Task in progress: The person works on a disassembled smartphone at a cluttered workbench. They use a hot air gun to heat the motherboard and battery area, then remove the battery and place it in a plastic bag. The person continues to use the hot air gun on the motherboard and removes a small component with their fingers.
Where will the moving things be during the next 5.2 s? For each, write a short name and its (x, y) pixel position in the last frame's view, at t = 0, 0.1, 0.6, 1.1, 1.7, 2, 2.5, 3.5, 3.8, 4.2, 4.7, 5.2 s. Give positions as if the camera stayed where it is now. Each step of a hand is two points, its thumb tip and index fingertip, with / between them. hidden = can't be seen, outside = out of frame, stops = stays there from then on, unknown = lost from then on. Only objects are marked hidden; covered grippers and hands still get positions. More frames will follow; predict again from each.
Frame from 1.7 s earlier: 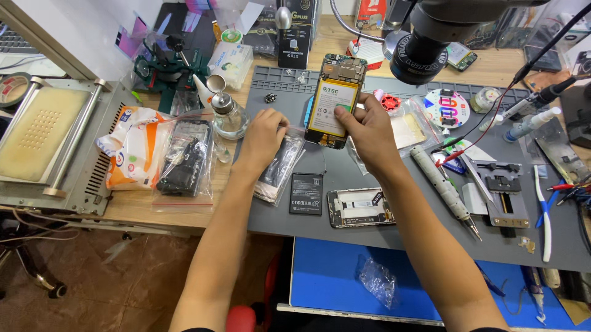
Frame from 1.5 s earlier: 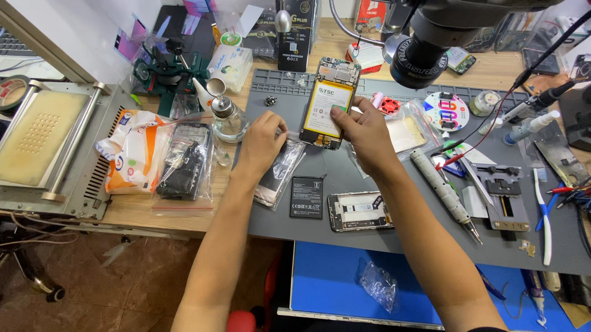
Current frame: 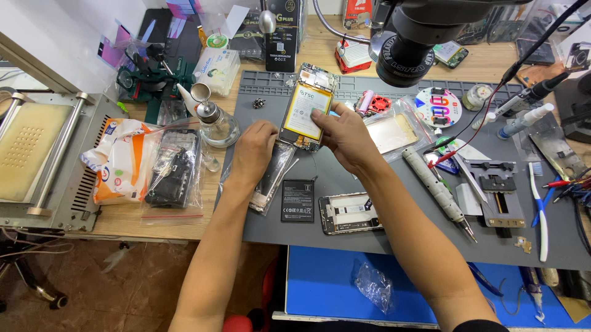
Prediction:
opened phone with yellow-edged battery: (308, 107) (308, 107) (318, 112) (318, 116) (314, 111) (306, 123) (302, 125) (312, 118) (310, 118) (322, 112) (311, 116) (307, 121)
clear zip bag with pink phone cover: (272, 172) (272, 172) (273, 170) (253, 154) (290, 169) (283, 172) (246, 170) (282, 163) (278, 166) (275, 171) (269, 183) (269, 182)
left hand: (276, 135)/(277, 133) (275, 135)/(277, 133) (276, 131)/(273, 128) (247, 132)/(208, 107) (301, 129)/(296, 132) (301, 128)/(299, 133) (299, 131)/(298, 150) (276, 152)/(265, 148) (270, 127)/(273, 112) (276, 133)/(275, 130) (287, 133)/(277, 132) (305, 164)/(276, 109)
right hand: (310, 111)/(314, 104) (308, 112)/(314, 104) (325, 107)/(324, 100) (324, 114)/(323, 104) (289, 153)/(297, 135) (300, 138)/(304, 138) (292, 140)/(293, 145) (301, 133)/(304, 136) (302, 128)/(304, 130) (324, 111)/(362, 77) (305, 122)/(321, 108) (312, 119)/(322, 108)

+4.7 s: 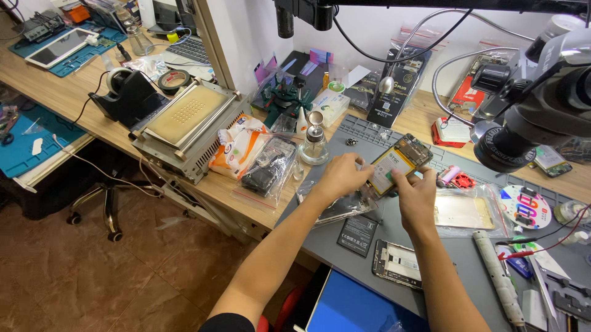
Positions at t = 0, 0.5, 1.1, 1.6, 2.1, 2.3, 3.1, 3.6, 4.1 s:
opened phone with yellow-edged battery: (397, 166) (391, 169) (386, 173) (377, 182) (369, 186) (342, 196) (337, 186) (340, 186) (342, 186)
clear zip bag with pink phone cover: (344, 203) (342, 204) (344, 202) (344, 202) (342, 205) (340, 196) (337, 181) (340, 182) (342, 183)
left hand: (375, 170)/(363, 168) (377, 202)/(369, 150) (381, 200)/(377, 146) (387, 202)/(382, 147) (385, 202)/(383, 147) (376, 183)/(366, 134) (328, 142)/(331, 140) (323, 147)/(327, 145) (329, 154)/(331, 153)
right hand: (391, 168)/(409, 163) (397, 169)/(408, 164) (418, 162)/(402, 167) (393, 175)/(385, 175) (377, 180)/(375, 175) (371, 175)/(367, 168) (374, 176)/(379, 166) (380, 169)/(381, 167) (374, 166)/(375, 166)

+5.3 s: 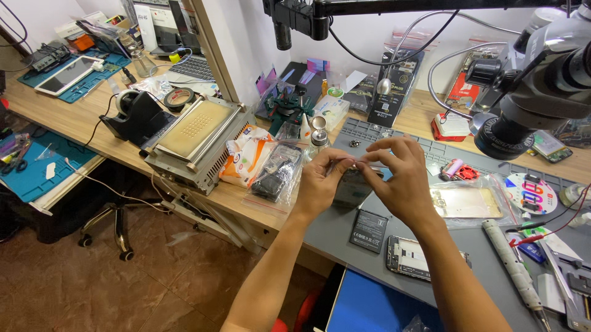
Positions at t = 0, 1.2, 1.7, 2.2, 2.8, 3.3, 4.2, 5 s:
opened phone with yellow-edged battery: (351, 187) (354, 164) hidden hidden hidden hidden hidden hidden
clear zip bag with pink phone cover: (351, 184) (353, 162) (356, 180) (336, 186) (336, 191) stops
phone chassis with exposed motherboard: (416, 260) (416, 260) (416, 260) (416, 260) (423, 258) (421, 258) (429, 239) (425, 251)
left hand: (350, 160)/(351, 159) (344, 146)/(347, 144) (377, 188)/(365, 168) (335, 212)/(323, 194) (419, 275)/(421, 244) (421, 280)/(426, 243) (426, 249)/(432, 231) (418, 257)/(425, 240)
right hand: (361, 164)/(364, 162) (361, 189)/(387, 174) (333, 200)/(343, 183) (347, 199)/(349, 197) (495, 263)/(485, 251) (492, 258)/(485, 248) (487, 250)/(487, 226) (463, 255)/(465, 241)

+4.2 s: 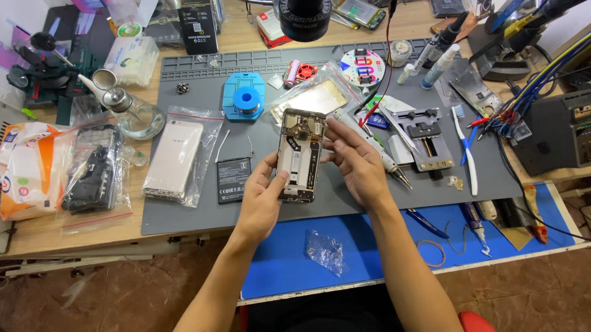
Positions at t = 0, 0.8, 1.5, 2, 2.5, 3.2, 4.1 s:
phone chassis with exposed motherboard: (299, 156) (301, 166) (300, 165) (294, 171) (289, 181) (292, 183) (293, 184)
small phone camera module: (304, 135) (305, 145) (301, 148) (298, 149) (286, 159) stops
left hand: (287, 171)/(288, 149) (286, 182)/(287, 162) (286, 183)/(289, 162) (284, 192)/(282, 159) (269, 167)/(280, 165) (280, 171)/(286, 156) (282, 171)/(288, 156)
right hand: (337, 143)/(331, 120) (321, 159)/(320, 144) (302, 158)/(297, 137) (289, 173)/(280, 159) (288, 180)/(276, 172) (296, 166)/(290, 155) (290, 164)/(290, 161)

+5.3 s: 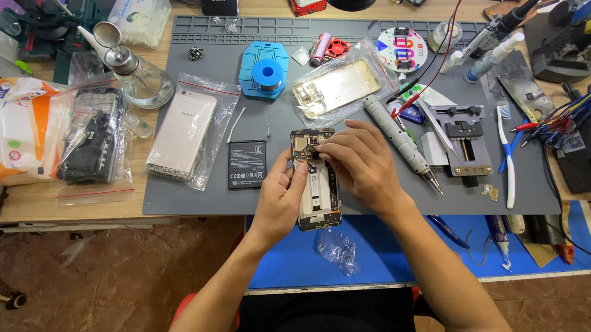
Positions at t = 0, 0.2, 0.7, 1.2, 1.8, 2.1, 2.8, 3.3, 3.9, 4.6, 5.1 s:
gray pen-shaped electric tool: (399, 138) (399, 138) (399, 138) (399, 138) (399, 138) (399, 138) (399, 138) (399, 138) (397, 139) (433, 120) (434, 134)
small phone camera module: (314, 153) (312, 152) hidden hidden (330, 93) (332, 97) stops
left hand: (306, 162)/(314, 144) (307, 163)/(313, 145) (303, 169)/(306, 145) (297, 171)/(302, 149) (295, 156)/(303, 137) (295, 155)/(302, 133) (294, 159)/(302, 132) (291, 161)/(298, 135) (305, 164)/(311, 138) (334, 197)/(335, 145) (337, 194)/(331, 156)
right hand: (321, 150)/(319, 147) (314, 153)/(314, 148) (299, 156)/(305, 152) (301, 149)/(303, 148) (328, 80)/(326, 76) (325, 143)/(319, 133) (329, 164)/(327, 160) (337, 164)/(331, 156) (411, 137)/(412, 137) (405, 149)/(430, 127) (392, 150)/(393, 128)

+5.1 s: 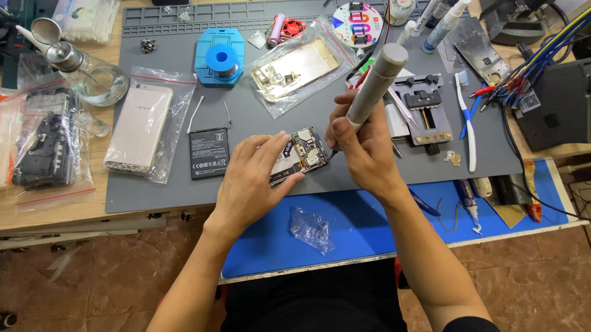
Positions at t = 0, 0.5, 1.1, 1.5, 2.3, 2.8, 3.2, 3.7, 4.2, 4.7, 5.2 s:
phone chassis with exposed motherboard: (286, 160) (285, 159) (285, 159) (289, 161) (271, 160) (270, 160) (273, 160) (289, 156) (283, 157) stops
gray pen-shaped electric tool: (368, 97) (366, 101) (360, 102) (360, 104) (368, 106) (436, 88) (375, 86) (353, 116) (359, 116) stops
left hand: (300, 174)/(288, 136) (300, 173)/(288, 136) (299, 173)/(287, 136) (308, 177)/(301, 135) (330, 167)/(321, 156) (332, 159)/(328, 159) (327, 166)/(323, 128) (309, 173)/(299, 123) (302, 174)/(287, 134) stops
right hand: (338, 121)/(338, 99) (335, 127)/(334, 107) (330, 131)/(328, 118) (330, 132)/(327, 119) (339, 132)/(332, 118) (404, 101)/(405, 77) (347, 115)/(354, 85) (352, 135)/(365, 114) (327, 162)/(329, 158) (324, 160)/(330, 161) (313, 141)/(317, 141)

